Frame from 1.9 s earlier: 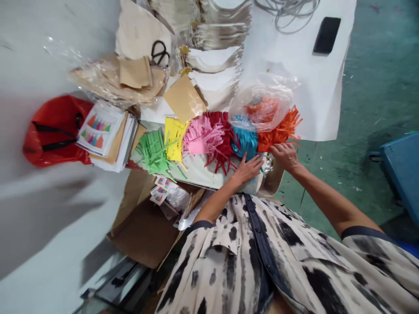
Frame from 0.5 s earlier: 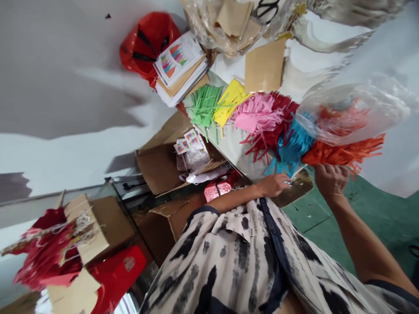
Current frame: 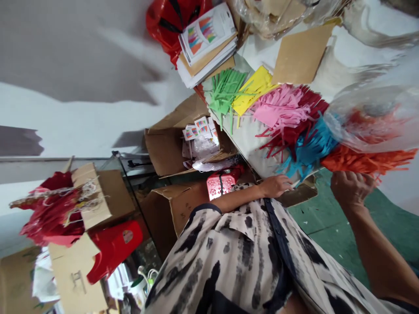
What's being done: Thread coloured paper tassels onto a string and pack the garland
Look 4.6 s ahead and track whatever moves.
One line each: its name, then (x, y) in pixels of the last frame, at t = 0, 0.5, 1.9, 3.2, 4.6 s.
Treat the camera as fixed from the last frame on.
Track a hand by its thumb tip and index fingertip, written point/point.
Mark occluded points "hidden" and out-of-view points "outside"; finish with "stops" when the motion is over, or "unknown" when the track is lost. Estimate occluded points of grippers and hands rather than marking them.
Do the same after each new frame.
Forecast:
orange fringed paper tassel: (360, 162) (360, 162) (366, 163) (353, 208) (385, 201)
left hand: (285, 188)/(291, 190) (283, 183)/(289, 184) (343, 154)/(346, 156) (371, 210)/(348, 191) (356, 191)/(354, 185)
right hand: (336, 174)/(339, 182) (348, 173)/(347, 179) (377, 177)/(367, 178) (415, 228)/(411, 200) (397, 220)/(402, 223)

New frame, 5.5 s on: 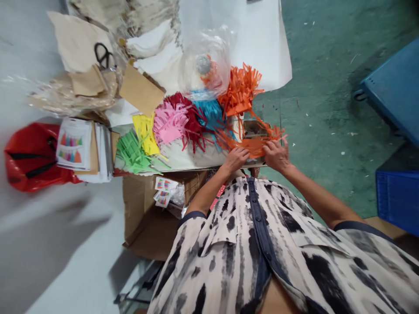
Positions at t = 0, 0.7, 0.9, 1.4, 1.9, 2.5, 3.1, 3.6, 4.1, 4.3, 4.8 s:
left hand: (247, 157)/(250, 156) (246, 152)/(246, 150) (244, 146)/(242, 148) (244, 144)/(239, 142) (252, 157)/(255, 148) (251, 159)/(257, 151) (241, 153)/(245, 151) (251, 150)/(252, 148) (250, 147)/(251, 148) (246, 143)/(245, 143) (243, 142)/(240, 141)
right hand: (267, 153)/(262, 149) (261, 150)/(261, 151) (260, 145)/(263, 149) (259, 144)/(262, 147) (259, 143)/(262, 146) (262, 156)/(255, 150) (261, 152)/(255, 149) (261, 148)/(257, 148) (263, 144)/(260, 146) (263, 141)/(262, 143) (261, 139)/(263, 141)

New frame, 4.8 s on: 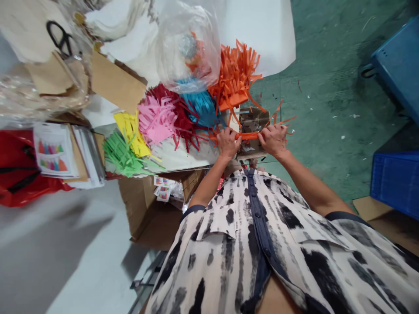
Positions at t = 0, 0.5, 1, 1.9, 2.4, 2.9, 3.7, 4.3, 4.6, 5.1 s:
left hand: (240, 137)/(236, 136) (245, 140)/(251, 135) (238, 147)/(243, 139) (246, 138)/(247, 136) (244, 134)/(242, 135) (245, 132)/(241, 134) (251, 135)/(251, 136) (242, 134)/(239, 133) (243, 132)/(240, 131) (243, 132)/(243, 134)
right hand: (259, 134)/(261, 135) (259, 137)/(256, 135) (258, 141)/(252, 135) (257, 135)/(257, 136) (258, 134)/(260, 134) (257, 134)/(254, 132) (258, 134)/(256, 137) (257, 132)/(258, 132) (257, 132)/(258, 132) (256, 137)/(250, 133)

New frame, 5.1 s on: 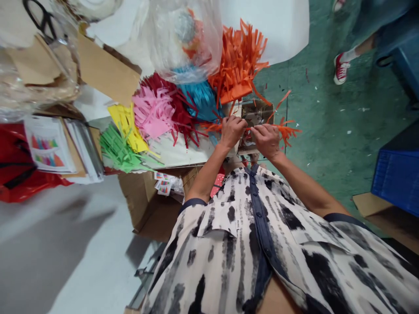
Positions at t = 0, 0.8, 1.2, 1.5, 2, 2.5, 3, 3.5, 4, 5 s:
orange fringed paper tassel: (250, 128) (253, 128) (255, 126) (250, 144) (250, 146) (223, 152) (192, 128) (194, 127) (207, 136) (237, 135)
left hand: (246, 127)/(246, 129) (250, 130)/(250, 132) (257, 127)/(257, 133) (263, 130)/(259, 134) (261, 137)/(254, 137) (216, 137)/(214, 133) (177, 115)/(181, 114) (181, 111)/(186, 112) (200, 123)/(204, 124) (238, 127)/(243, 133)
right hand: (259, 134)/(253, 128) (254, 130)/(252, 131) (259, 128)/(253, 129) (262, 126)/(256, 127) (256, 131)/(254, 131) (205, 120)/(209, 124) (195, 55)/(198, 59) (174, 100)/(183, 102) (194, 122)/(201, 121) (234, 116)/(242, 122)

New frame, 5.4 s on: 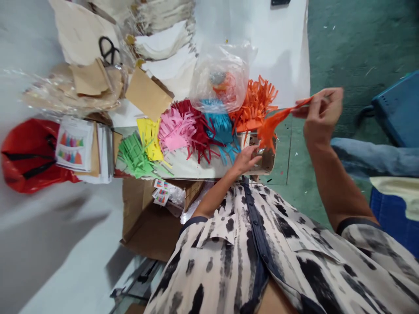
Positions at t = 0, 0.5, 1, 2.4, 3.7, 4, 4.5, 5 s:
orange fringed paper tassel: (272, 125) (280, 95) stops
orange fringed paper tassel: (251, 114) (254, 118) (250, 120) (259, 148) (267, 169) (258, 162) (257, 163) (251, 164)
left hand: (263, 153)/(260, 151) (249, 129)/(251, 129) (247, 131)/(246, 129) (246, 142)/(244, 133) (253, 158)/(250, 151) (250, 166)/(250, 167) (246, 170)/(247, 168) (237, 173)/(240, 169)
right hand: (314, 93)/(314, 101) (275, 128)/(271, 128) (252, 129)/(249, 130) (272, 135)/(268, 131) (277, 151)/(278, 151) (265, 164)/(263, 167) (282, 170)/(282, 158) (260, 170)/(257, 170)

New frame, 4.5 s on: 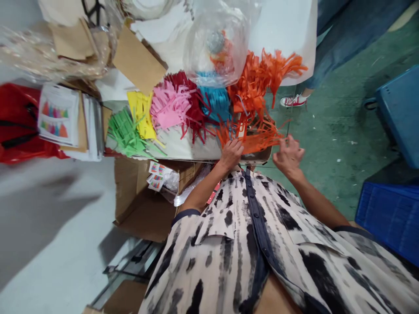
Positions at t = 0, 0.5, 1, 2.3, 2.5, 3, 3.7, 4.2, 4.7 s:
smartphone with lit screen: hidden (339, 78) (339, 78) (374, 158) outside hidden hidden hidden outside
left hand: (241, 151)/(243, 150) (232, 154)/(235, 150) (235, 149)/(241, 143) (290, 120)/(302, 154) (303, 121)/(318, 157) (317, 85)/(344, 87) (298, 94)/(332, 98) (304, 89)/(340, 90) (360, 15)/(400, 22)
right hand: (278, 153)/(279, 140) (255, 151)/(252, 153) (250, 152)/(249, 154) (315, 118)/(313, 117) (316, 117)/(317, 111) (322, 143)/(352, 108) (316, 133)/(338, 112) (317, 134)/(333, 110) (339, 137)/(349, 121)

